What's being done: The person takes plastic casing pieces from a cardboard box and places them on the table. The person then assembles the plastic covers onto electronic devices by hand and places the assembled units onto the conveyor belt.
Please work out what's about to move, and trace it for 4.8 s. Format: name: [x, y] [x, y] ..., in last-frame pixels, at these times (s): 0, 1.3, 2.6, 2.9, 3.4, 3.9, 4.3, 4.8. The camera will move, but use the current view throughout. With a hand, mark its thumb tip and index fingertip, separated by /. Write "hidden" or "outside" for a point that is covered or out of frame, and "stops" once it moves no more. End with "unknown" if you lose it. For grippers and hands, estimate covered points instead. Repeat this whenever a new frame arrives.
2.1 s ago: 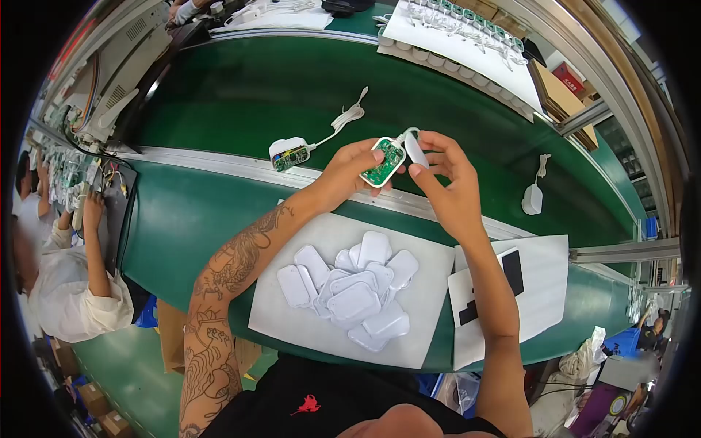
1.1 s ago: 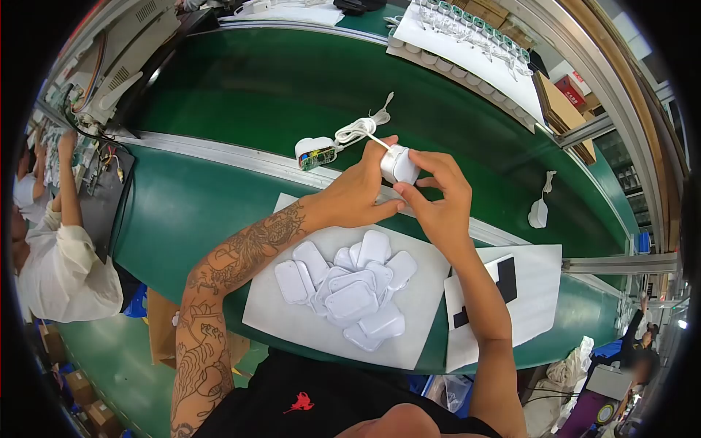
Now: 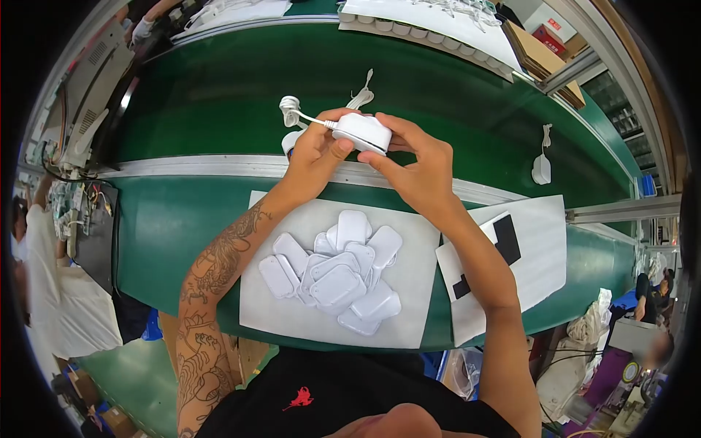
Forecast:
white power adapter with cable: [363, 129] [477, 84] [491, 152] stops
white plastic cover: [359, 141] [477, 82] [493, 150] stops
white power adapter with cable: [291, 142] [344, 141] [355, 141] [358, 148] [355, 152] [350, 136] stops
white plastic cover: [352, 228] [352, 228] [352, 228] [352, 228] [352, 228] [350, 227] [372, 133] [367, 125]
left hand: [352, 140]/[355, 113] [350, 148]/[345, 115] [358, 141]/[364, 127] [366, 152]/[369, 131] [362, 148]/[368, 138] [353, 131]/[360, 127] [352, 136]/[362, 131] [353, 136]/[349, 120]
right hand: [362, 156]/[381, 116] [472, 87]/[469, 87] [393, 127]/[391, 123] [372, 138]/[369, 127] [369, 141]/[371, 138] [357, 236]/[354, 215] [376, 137]/[374, 127] [367, 143]/[366, 118]

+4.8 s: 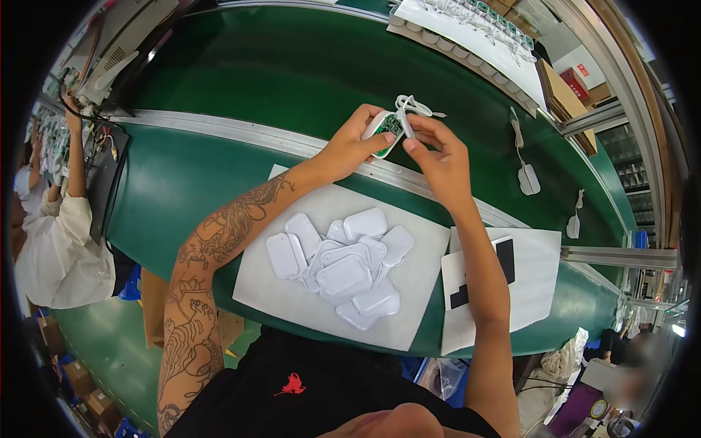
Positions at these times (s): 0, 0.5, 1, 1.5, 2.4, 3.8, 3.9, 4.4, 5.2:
white power adapter with cable: [383, 134] [380, 133] [381, 130] [385, 136] [385, 167] [507, 114] [480, 129] [484, 150] [498, 163]
white plastic cover: [406, 127] [408, 124] [396, 134] [406, 129] [385, 161] [505, 111] [479, 127] [486, 149] [535, 182]
left hand: [391, 134]/[388, 118] [384, 127]/[390, 117] [383, 144]/[378, 112] [392, 136]/[394, 116] [381, 113]/[403, 156] [377, 109]/[386, 100] [379, 112]/[388, 104] [381, 120]/[388, 108] [389, 129]/[396, 117]
right hand: [405, 143]/[408, 120] [408, 142]/[412, 116] [388, 154]/[400, 122] [396, 150]/[411, 118] [394, 181]/[380, 156] [478, 114]/[494, 111] [468, 126]/[476, 128] [478, 141]/[499, 111] [484, 152]/[479, 146]

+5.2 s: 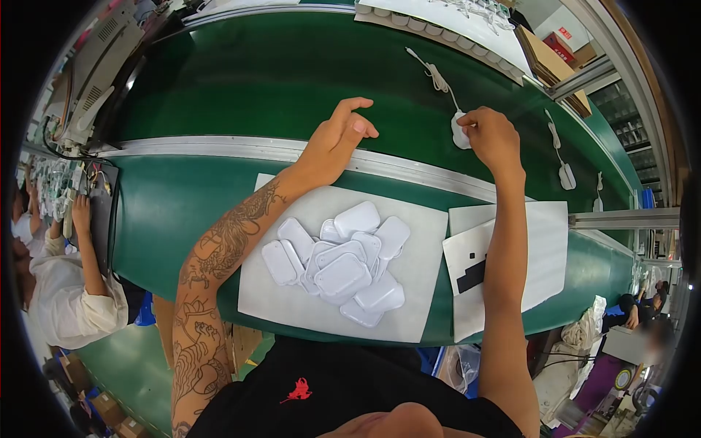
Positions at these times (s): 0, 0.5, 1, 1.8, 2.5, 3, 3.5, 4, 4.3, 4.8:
white plastic cover: [357, 219] [357, 219] [357, 219] [356, 191] stops
left hand: [362, 119]/[371, 106] [362, 119]/[373, 109] [360, 117]/[371, 106] [373, 144]/[377, 142] stops
right hand: [471, 127]/[465, 122] [482, 125]/[475, 120] [386, 178]/[382, 165] [348, 183]/[352, 172] stops

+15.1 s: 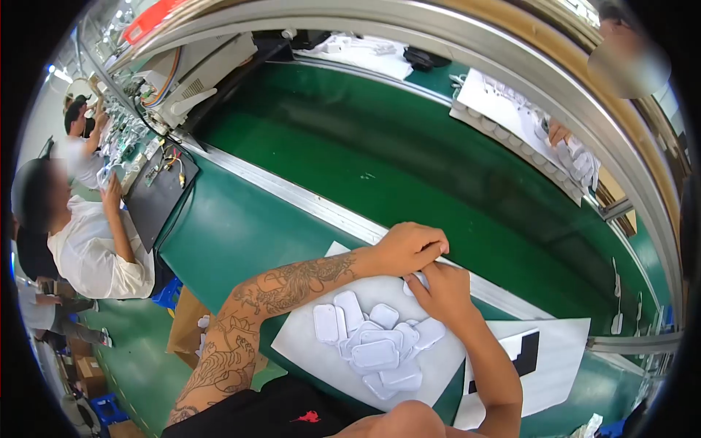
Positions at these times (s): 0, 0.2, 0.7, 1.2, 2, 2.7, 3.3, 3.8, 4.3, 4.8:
left hand: [442, 247]/[442, 250] [442, 247]/[442, 250] [442, 247]/[441, 250] [440, 243]/[444, 244] [107, 345]/[84, 349] [105, 355]/[85, 354] unknown

